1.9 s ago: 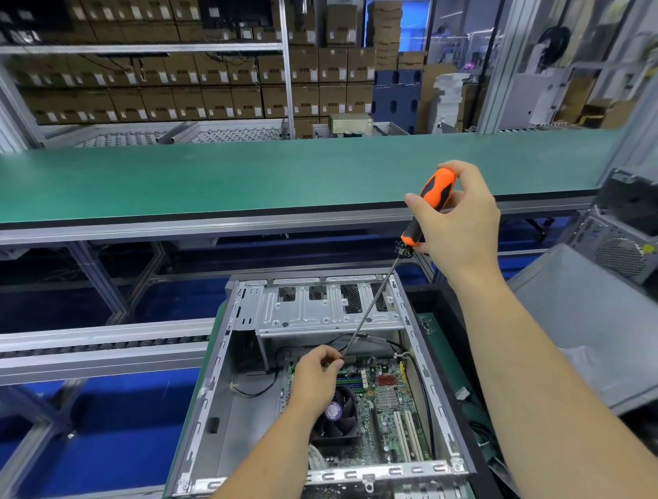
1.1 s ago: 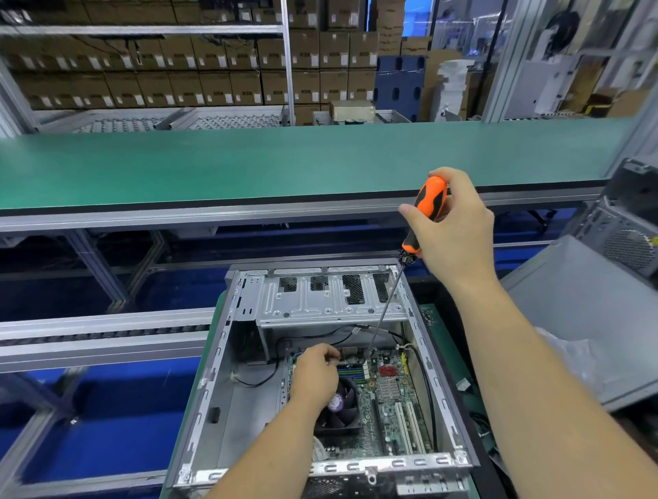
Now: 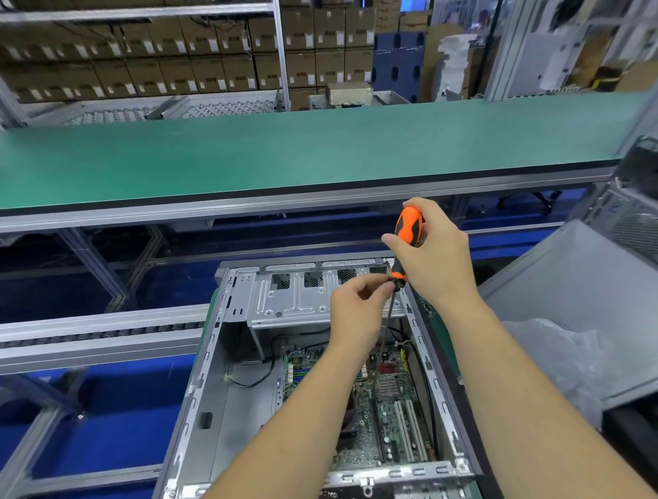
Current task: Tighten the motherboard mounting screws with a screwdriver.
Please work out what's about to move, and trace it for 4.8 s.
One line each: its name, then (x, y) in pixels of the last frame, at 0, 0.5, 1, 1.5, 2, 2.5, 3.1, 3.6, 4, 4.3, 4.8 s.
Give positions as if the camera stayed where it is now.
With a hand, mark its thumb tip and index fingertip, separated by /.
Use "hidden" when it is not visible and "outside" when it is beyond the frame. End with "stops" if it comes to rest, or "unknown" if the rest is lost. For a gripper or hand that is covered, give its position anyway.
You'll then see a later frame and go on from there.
orange and black screwdriver: (401, 261) (393, 262) (415, 245) (422, 219) (419, 216) (414, 218) (414, 216) (414, 219) (410, 225) (408, 228) (419, 232)
magnetic ring with black screws: (397, 284) (387, 284) (407, 268) (411, 242) (407, 239) (403, 241) (402, 240) (404, 243) (400, 248) (399, 252) (410, 256)
left hand: (389, 283)/(395, 278) (378, 284)/(385, 280) (356, 314)/(360, 307) (345, 348)/(350, 344) (350, 353)/(351, 351) (349, 351)/(346, 344) (349, 353)/(348, 346) (348, 355)/(351, 350) (349, 358)/(353, 353) (350, 362)/(353, 352) (362, 363)/(365, 351)
right hand: (385, 234)/(400, 212) (377, 236)/(395, 211) (404, 215)/(424, 188) (414, 183)/(441, 150) (412, 181)/(437, 148) (407, 182)/(431, 151) (407, 182)/(429, 152) (406, 186)/(428, 154) (403, 194)/(421, 162) (402, 203)/(416, 168) (407, 206)/(426, 174)

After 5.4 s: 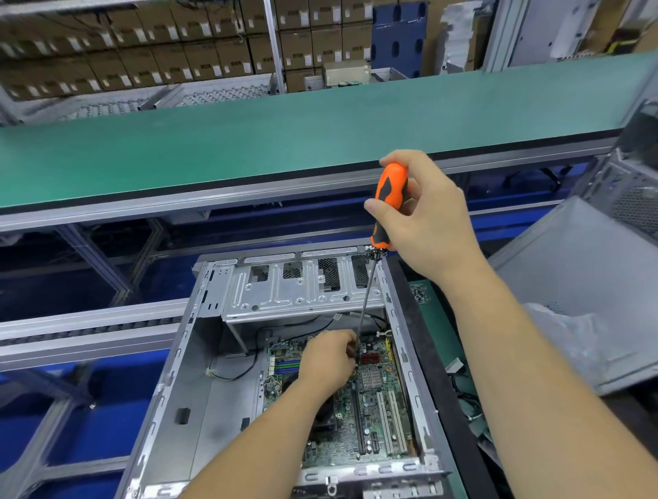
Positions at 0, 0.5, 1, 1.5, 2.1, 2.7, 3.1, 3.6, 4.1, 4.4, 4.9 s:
orange and black screwdriver: (382, 229) (372, 246) (359, 250) (357, 252) (356, 255) (342, 265) (333, 275) (330, 275) (335, 274) stops
magnetic ring with black screws: (376, 253) (370, 267) (357, 270) (356, 273) (354, 276) (342, 286) (332, 295) (328, 297) (334, 294) stops
left hand: (346, 358)/(355, 347) (344, 366)/(356, 358) (342, 365)/(358, 354) (339, 366)/(354, 351) (360, 349)/(358, 343) (354, 330)/(355, 335) (354, 340)/(348, 349) stops
right hand: (367, 200)/(379, 168) (357, 219)/(365, 189) (341, 224)/(350, 195) (341, 228)/(349, 198) (337, 233)/(347, 205) (322, 245)/(315, 212) (322, 249)/(304, 209) (321, 259)/(305, 211) (325, 253)/(314, 215) stops

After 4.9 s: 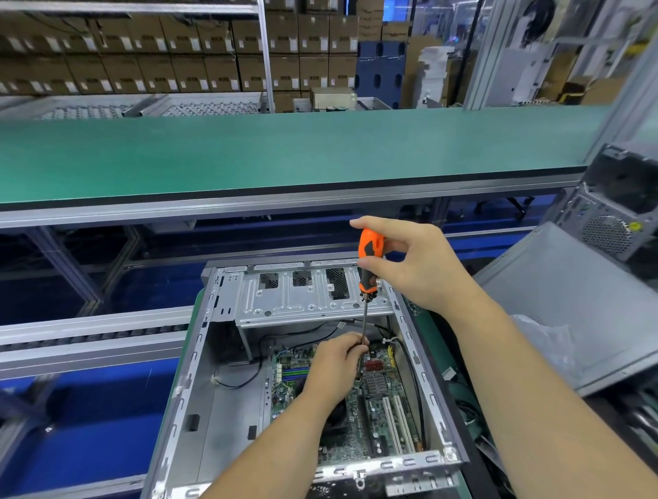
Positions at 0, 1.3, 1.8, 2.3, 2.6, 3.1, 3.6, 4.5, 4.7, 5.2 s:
orange and black screwdriver: (368, 278) (365, 281) (356, 281) (353, 280) (366, 280) (368, 278) (364, 282) (353, 289) (354, 288) (369, 287)
magnetic ring with black screws: (367, 297) (363, 300) (357, 299) (355, 299) (365, 301) (366, 297) (363, 301) (355, 308) (356, 306) (368, 304)
right hand: (358, 262)/(349, 223) (351, 265)/(338, 223) (347, 262)/(330, 224) (345, 267)/(330, 222) (351, 267)/(336, 215) (349, 260)/(348, 234) (341, 266)/(338, 233) (340, 274)/(326, 229) (333, 273)/(329, 234) (333, 266)/(345, 245)

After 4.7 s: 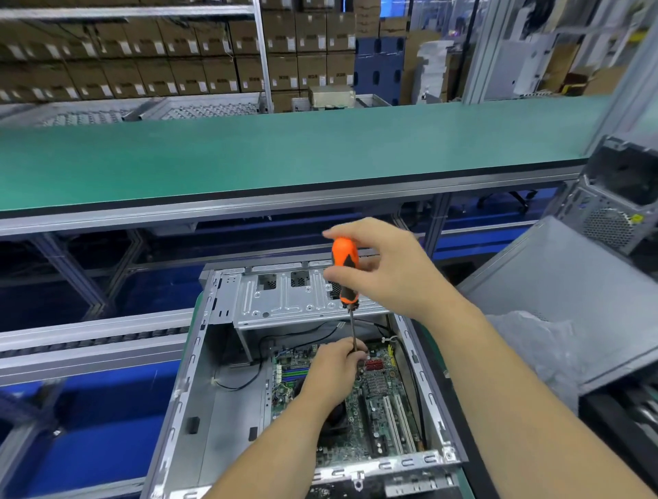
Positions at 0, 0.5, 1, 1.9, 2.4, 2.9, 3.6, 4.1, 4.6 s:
orange and black screwdriver: (349, 288) (363, 287) (353, 283) (361, 281) (356, 281) (353, 284) (369, 274) (373, 275) (366, 279)
magnetic ring with black screws: (351, 307) (363, 304) (355, 300) (361, 300) (356, 299) (355, 303) (367, 294) (371, 295) (365, 298)
left hand: (359, 350)/(368, 354) (368, 348)/(368, 346) (361, 347)/(364, 346) (361, 344)/(368, 346) (357, 340)/(366, 344) (358, 340)/(366, 345) (358, 294)/(363, 283) (364, 292)/(369, 292) (359, 294)/(363, 300)
right hand: (327, 274)/(322, 234) (327, 267)/(339, 246) (334, 261)/(323, 234) (343, 263)/(333, 230) (339, 266)/(324, 227) (339, 263)/(321, 234) (361, 250)/(345, 216) (367, 252)/(350, 219) (360, 258)/(344, 223)

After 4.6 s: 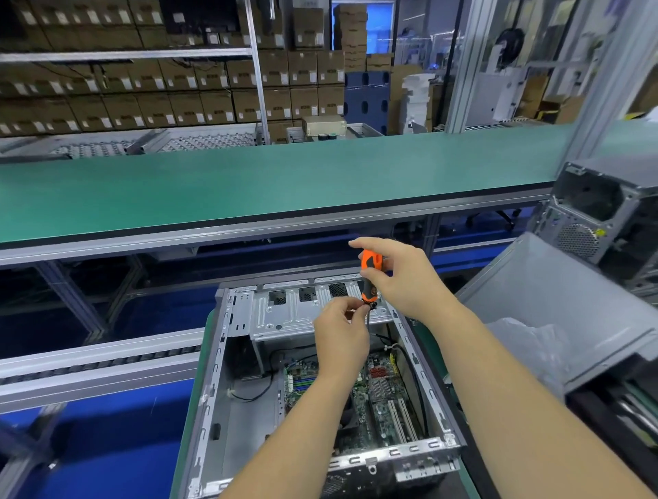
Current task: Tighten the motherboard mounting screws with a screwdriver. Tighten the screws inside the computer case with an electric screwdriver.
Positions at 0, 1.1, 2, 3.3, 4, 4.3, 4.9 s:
orange and black screwdriver: (370, 289) (400, 270) (379, 239) (445, 330) (421, 371) stops
magnetic ring with black screws: (369, 307) (384, 293) (366, 326) (407, 313) (401, 308) (387, 310) outside
left hand: (363, 304)/(368, 308) (391, 290)/(388, 283) (373, 325)/(376, 327) (415, 312)/(421, 305) (408, 310)/(413, 302) (396, 309)/(399, 305) (140, 481)/outside
right hand: (364, 271)/(350, 243) (380, 255)/(378, 229) (369, 227)/(373, 177) (429, 309)/(428, 303) (420, 338)/(418, 332) (400, 300)/(390, 299) (153, 478)/outside

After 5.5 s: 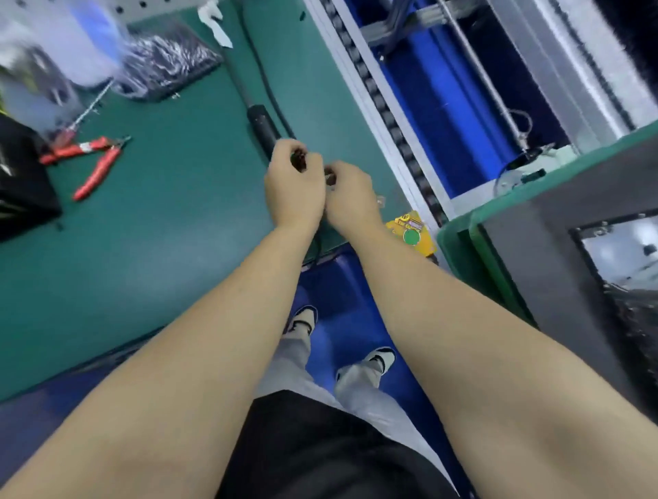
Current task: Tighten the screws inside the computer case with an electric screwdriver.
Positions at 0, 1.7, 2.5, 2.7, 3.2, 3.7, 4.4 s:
black electric screwdriver: (269, 139) outside outside outside outside outside outside
magnetic ring with black screws: (299, 159) hidden hidden hidden hidden hidden outside
left hand: (308, 161)/(308, 157) outside outside outside outside outside outside
right hand: (319, 185)/(319, 179) outside outside outside outside outside outside

